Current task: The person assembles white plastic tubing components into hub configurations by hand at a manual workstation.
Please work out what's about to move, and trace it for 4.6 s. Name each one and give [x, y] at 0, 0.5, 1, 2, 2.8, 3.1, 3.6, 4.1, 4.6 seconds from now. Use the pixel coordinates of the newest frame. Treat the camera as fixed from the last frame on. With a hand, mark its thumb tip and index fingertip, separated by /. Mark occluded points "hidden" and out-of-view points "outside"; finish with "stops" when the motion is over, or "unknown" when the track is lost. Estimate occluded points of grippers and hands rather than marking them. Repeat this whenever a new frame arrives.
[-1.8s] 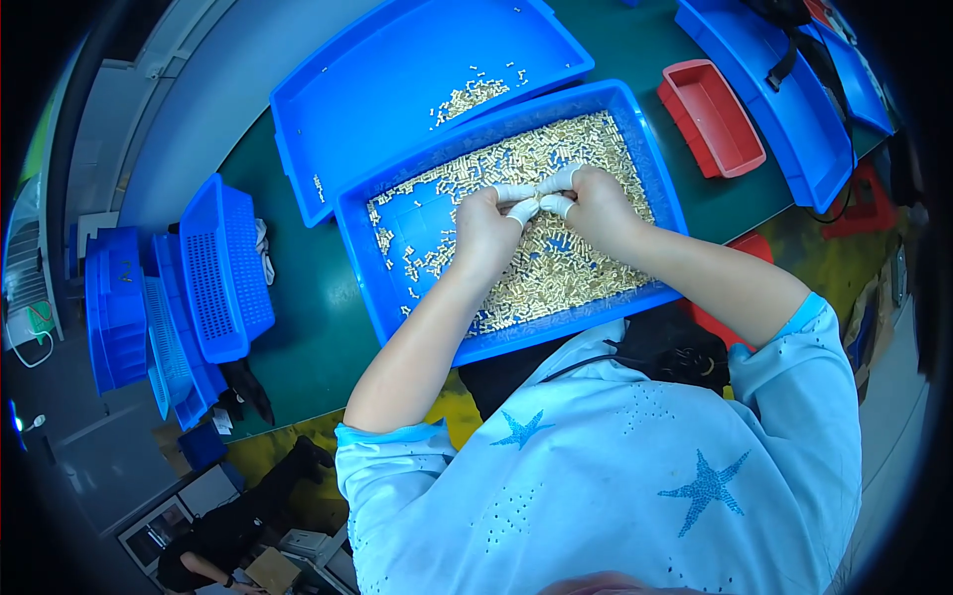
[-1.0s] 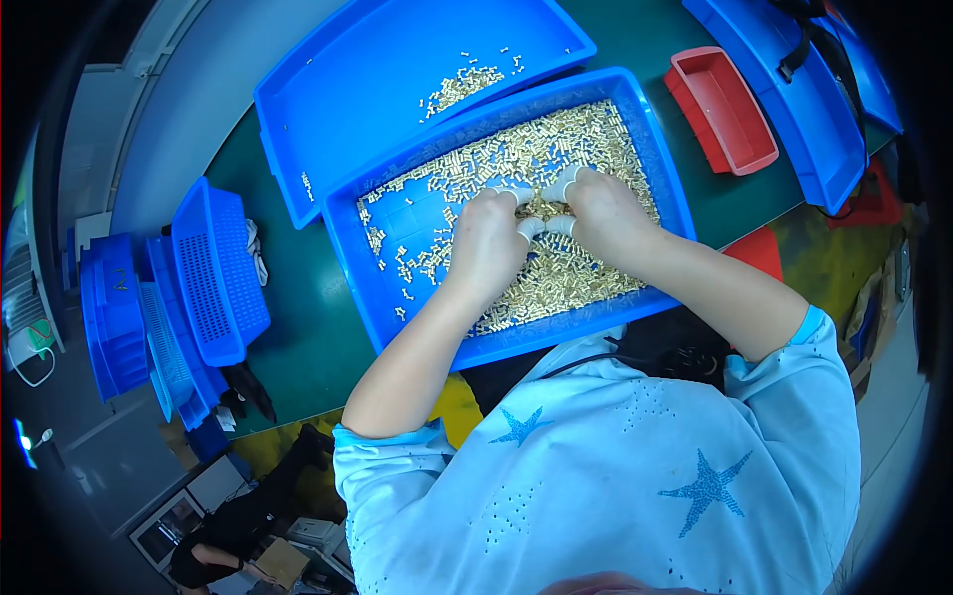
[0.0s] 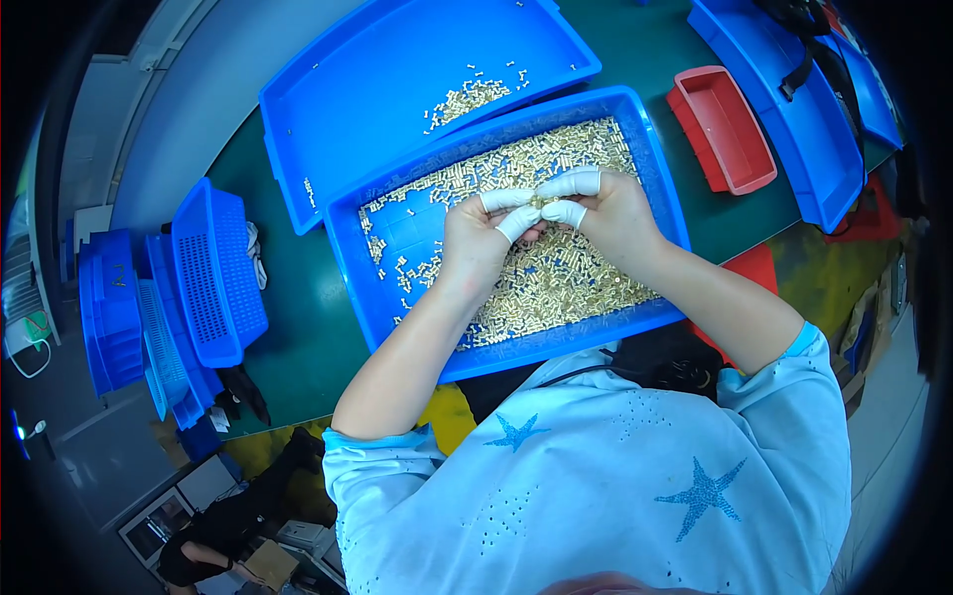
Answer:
bunch of small brass tubes: [538, 202] [534, 207] [541, 203] [507, 214] [510, 196] [514, 195] [540, 189] [543, 195] [547, 204]
left hand: [537, 208]/[537, 198] [536, 213]/[541, 201] [539, 216]/[538, 202] [520, 220]/[512, 201] [511, 204]/[503, 186] [509, 203]/[501, 188] [535, 198]/[533, 188] [539, 209]/[536, 193] [542, 218]/[535, 205]
right hand: [544, 210]/[538, 197] [546, 217]/[537, 196] [550, 213]/[536, 195] [532, 213]/[511, 192] [522, 206]/[512, 196] [538, 213]/[531, 208] [554, 188]/[544, 175] [554, 204]/[546, 184] [556, 212]/[547, 188]

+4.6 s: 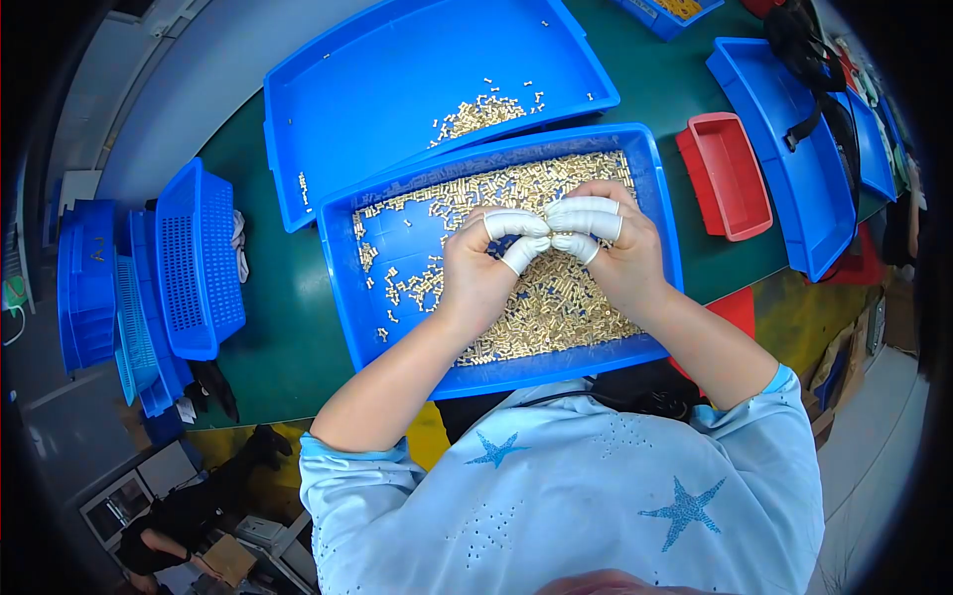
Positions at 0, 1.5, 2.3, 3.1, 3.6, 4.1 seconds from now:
left hand: [542, 245]/[537, 231] [539, 236]/[539, 222] [523, 273]/[511, 223] [528, 247]/[525, 233] [530, 235]/[532, 218] [530, 239]/[537, 217]
right hand: [558, 240]/[552, 217] [549, 231]/[544, 220] [562, 263]/[554, 206] [548, 248]/[546, 233] [549, 235]/[545, 221] [551, 234]/[548, 217]

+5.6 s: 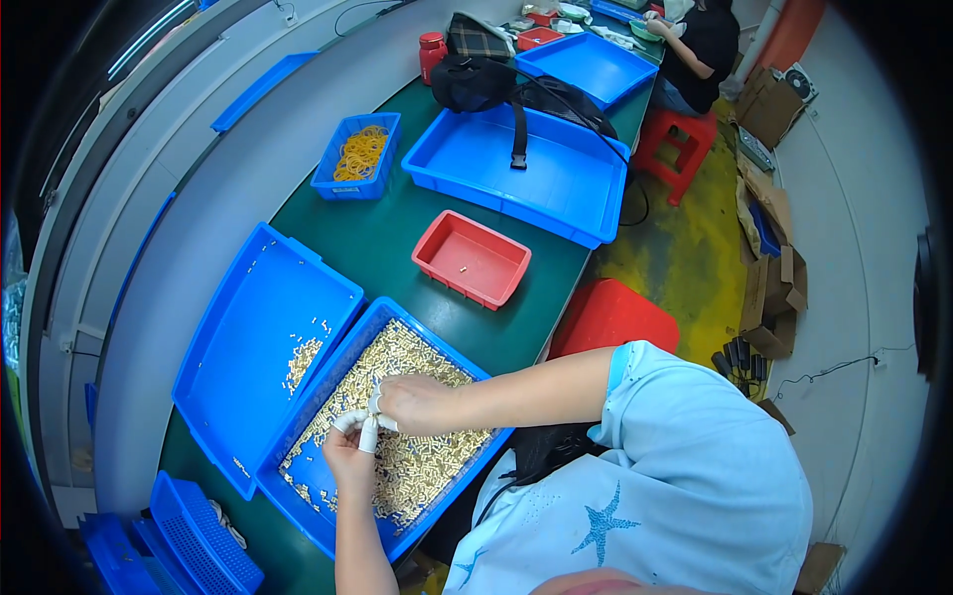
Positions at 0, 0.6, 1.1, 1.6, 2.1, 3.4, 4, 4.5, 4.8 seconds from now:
right hand: [386, 420]/[391, 415] [379, 416]/[378, 412] [372, 417]/[367, 411] [371, 418]/[364, 409] [382, 422]/[375, 410] [378, 419]/[377, 413] [386, 413]/[381, 409] [388, 411]/[378, 403] [389, 411]/[375, 404]

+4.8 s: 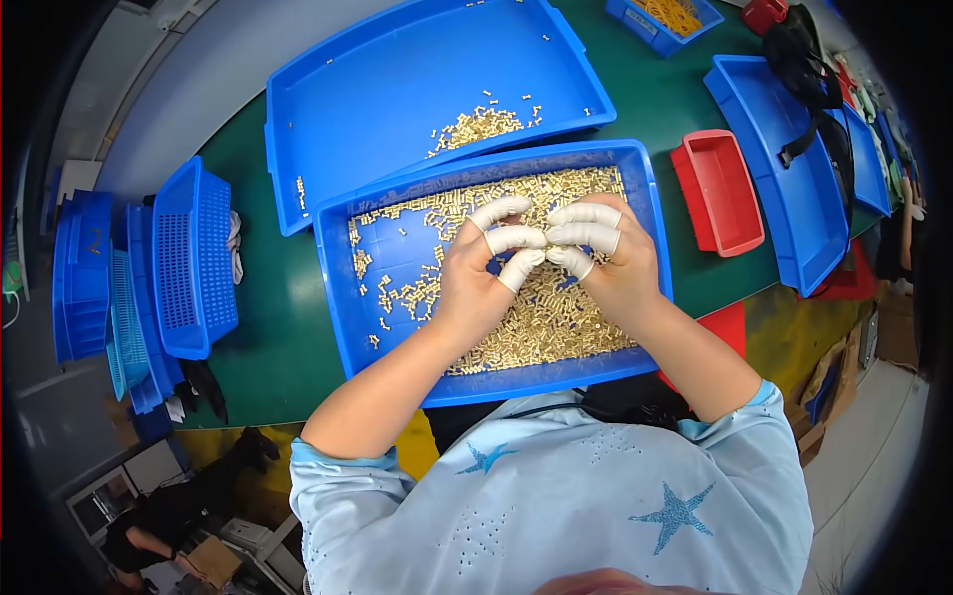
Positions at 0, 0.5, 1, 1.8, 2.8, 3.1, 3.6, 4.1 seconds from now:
bunch of small brass tubes: [546, 245] [545, 243] [546, 245] [547, 242] [489, 103] hidden hidden hidden
left hand: [536, 256]/[538, 240] [536, 255]/[539, 238] [540, 258]/[541, 239] [537, 254]/[538, 238] [488, 125]/[483, 111] [517, 268]/[496, 196] [512, 257]/[510, 225] [514, 246]/[515, 223]
right hand: [554, 253]/[552, 235] [553, 252]/[556, 232] [553, 255]/[553, 231] [555, 256]/[552, 230] [495, 121]/[495, 101] [557, 262]/[546, 181] [548, 254]/[541, 225] [540, 244]/[536, 228]

